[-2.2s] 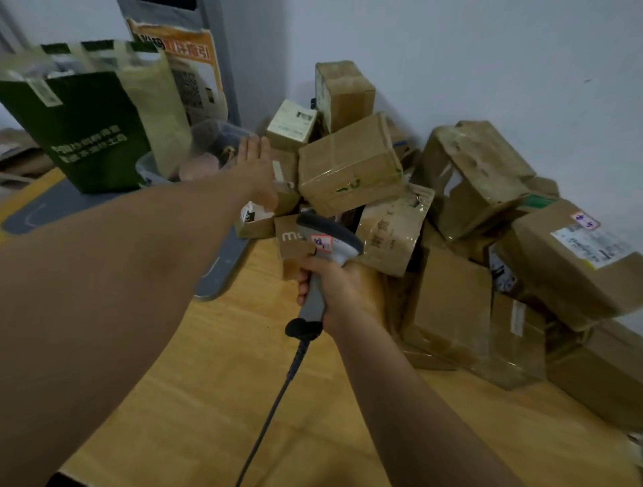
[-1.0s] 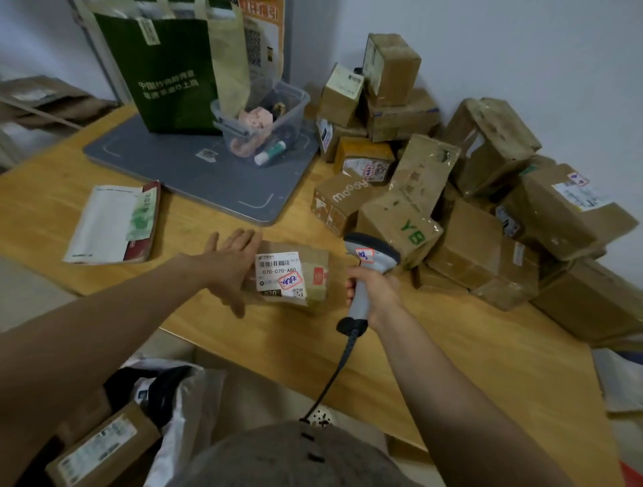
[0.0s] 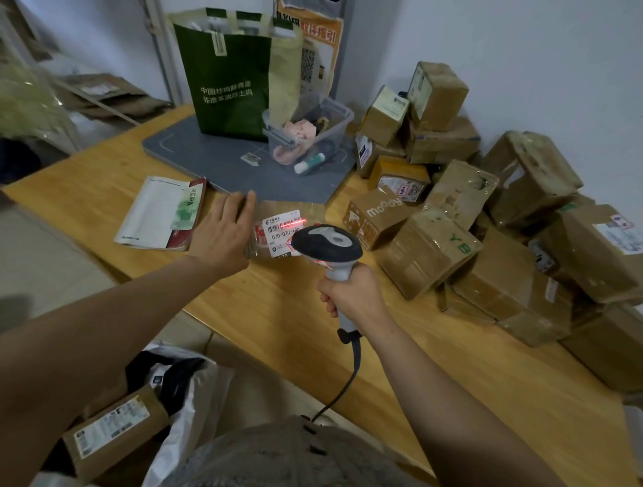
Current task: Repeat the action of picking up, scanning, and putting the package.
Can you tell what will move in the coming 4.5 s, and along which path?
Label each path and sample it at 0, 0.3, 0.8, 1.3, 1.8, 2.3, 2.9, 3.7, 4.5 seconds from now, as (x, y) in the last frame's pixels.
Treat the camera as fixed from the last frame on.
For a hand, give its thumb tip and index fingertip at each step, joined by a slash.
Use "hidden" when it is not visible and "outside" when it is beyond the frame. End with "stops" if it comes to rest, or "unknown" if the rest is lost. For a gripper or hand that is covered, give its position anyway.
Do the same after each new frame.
handheld barcode scanner: (336, 265) (329, 263) (311, 260) (196, 296) (138, 336) (137, 339) (169, 323) (454, 286) (448, 306)
small box with white label and red stickers: (284, 229) (280, 226) (259, 224) (72, 299) (46, 411) (58, 421) (22, 419) hidden hidden
cardboard box with green YB lettering: (427, 252) (427, 252) (427, 252) (427, 252) (427, 252) (427, 252) (427, 252) (414, 245) (359, 273)
left hand: (251, 262)/(248, 193) (248, 258)/(243, 191) (235, 263)/(216, 191) (84, 355)/(15, 323) (61, 436)/(44, 405) (39, 467)/(52, 425) (104, 362)/(102, 331) (427, 243)/(430, 196) (368, 320)/(334, 233)
right hand: (319, 284)/(323, 289) (313, 282)/(317, 283) (292, 278)/(299, 277) (183, 320)/(187, 317) (124, 364)/(131, 362) (125, 365)/(127, 366) (153, 346)/(155, 344) (428, 287)/(434, 293) (422, 306)/(430, 309)

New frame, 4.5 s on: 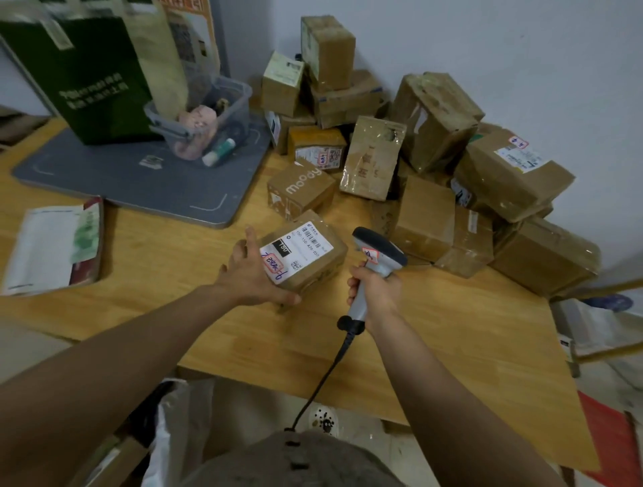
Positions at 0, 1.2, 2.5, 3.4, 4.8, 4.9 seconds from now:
handheld barcode scanner: (373, 267) (300, 251) (178, 280) (121, 388) (155, 396) (153, 401)
cardboard box with green YB lettering: (299, 254) (244, 235) (126, 245) (48, 462) (90, 421) (83, 427)
large white woven sack: (166, 437) (166, 437) (166, 437) outside outside outside
left hand: (300, 304)/(247, 224) (225, 265)/(187, 244) (85, 284)/(50, 269) (1, 461)/outside (56, 438)/(30, 427) (50, 448)/(31, 431)
right hand: (349, 274)/(356, 275) (270, 256)/(276, 261) (147, 318)/(156, 307) (121, 410)/(122, 405) (131, 415)/(145, 409) (128, 420)/(145, 416)

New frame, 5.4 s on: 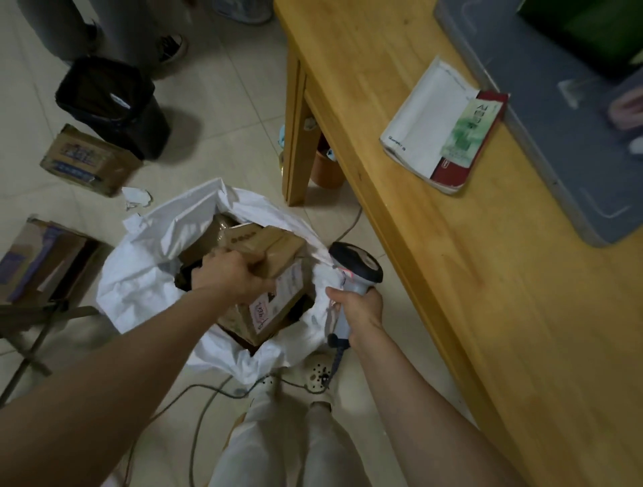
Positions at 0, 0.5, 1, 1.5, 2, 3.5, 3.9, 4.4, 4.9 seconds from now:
handheld barcode scanner: (352, 283) (348, 263) (346, 250) (302, 246) (280, 241) (321, 154) (331, 142) (328, 152) (333, 235)
cardboard box with green YB lettering: (265, 283) (247, 307) (258, 274) (273, 247) stops
large white woven sack: (221, 286) (213, 273) (210, 261) (218, 271) (226, 280) (207, 241) (217, 246) (206, 251) (216, 269)
left hand: (276, 285)/(260, 262) (255, 280)/(250, 272) (248, 285)/(234, 267) (169, 290)/(152, 292) (169, 283)/(158, 294) (67, 233)/(63, 251) (65, 229)/(54, 238) (19, 240)/(25, 232) (97, 304)/(53, 275)
right hand: (325, 290)/(340, 286) (319, 270)/(338, 269) (313, 263)/(331, 254) (290, 269)/(301, 267) (258, 267)/(276, 255) (294, 183)/(310, 161) (298, 182)/(320, 169) (301, 194)/(316, 179) (308, 259)/(333, 242)

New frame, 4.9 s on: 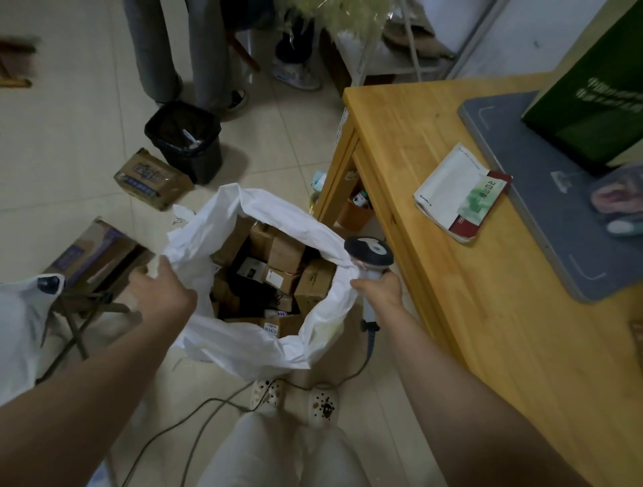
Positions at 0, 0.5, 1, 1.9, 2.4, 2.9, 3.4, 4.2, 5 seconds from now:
handheld barcode scanner: (370, 265) (423, 299) (597, 401) hidden hidden hidden hidden (618, 435) (618, 435)
plain flat-topped cardboard box: hidden hidden outside outside outside (594, 349) stops
left hand: (187, 290)/(160, 264) (336, 277)/(334, 240) (559, 361)/(565, 320) outside outside outside outside outside outside
right hand: (349, 281)/(368, 272) (400, 296)/(403, 309) (606, 411)/(591, 406) outside outside outside outside outside outside

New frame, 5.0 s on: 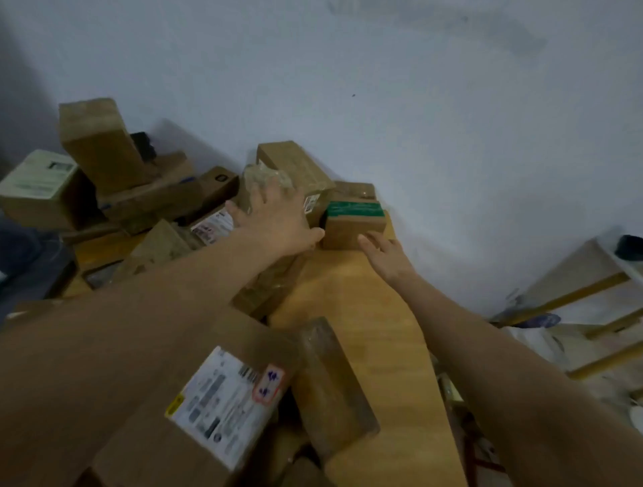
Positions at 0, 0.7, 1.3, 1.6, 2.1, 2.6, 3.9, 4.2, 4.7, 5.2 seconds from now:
worn, heavily taped cardboard box: (269, 236) (246, 283) (246, 283) (246, 283) (246, 283) (261, 266) outside outside outside outside
cardboard box with small 89 sticker: (299, 178) (290, 157) (283, 178) (279, 187) (281, 183) (161, 159) (36, 390) stops
cardboard box with green tape: (354, 215) (350, 208) (342, 226) (337, 248) (337, 287) (349, 260) stops
left hand: (321, 231)/(301, 186) (346, 176)/(333, 156) (321, 180)/(296, 143) (310, 196)/(293, 154) (302, 195)/(255, 156) (147, 163)/(125, 167) outside outside outside outside
right hand: (358, 235)/(366, 231) (346, 186)/(350, 175) (329, 199)/(349, 189) (324, 216)/(339, 204) (333, 235)/(337, 226) (202, 293)/(250, 236) outside outside outside outside

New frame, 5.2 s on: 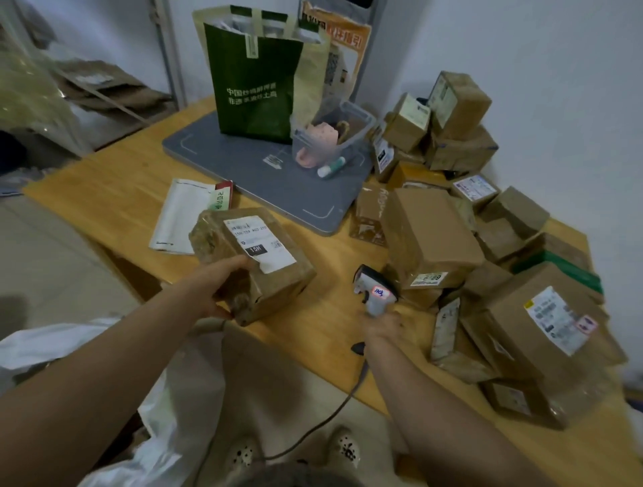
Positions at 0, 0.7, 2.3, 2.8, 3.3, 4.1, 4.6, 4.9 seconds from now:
handheld barcode scanner: (375, 299) (342, 261) (220, 292) (183, 320) (224, 285) (490, 235) (443, 223) (395, 244)
worn, heavily taped cardboard box: (251, 263) (229, 234) hidden hidden hidden hidden hidden hidden
cardboard box with small 89 sticker: (430, 238) (430, 238) (430, 238) (430, 238) (430, 238) (417, 234) (386, 243) (347, 268)
left hand: (261, 268)/(240, 268) (246, 265)/(210, 243) unknown
right hand: (356, 311)/(384, 320) (320, 276)/(314, 266) (196, 321)/(202, 316) (162, 347)/(171, 343) (199, 303)/(210, 307) (473, 225)/(481, 232) (427, 220)/(430, 217) (376, 247)/(379, 242)

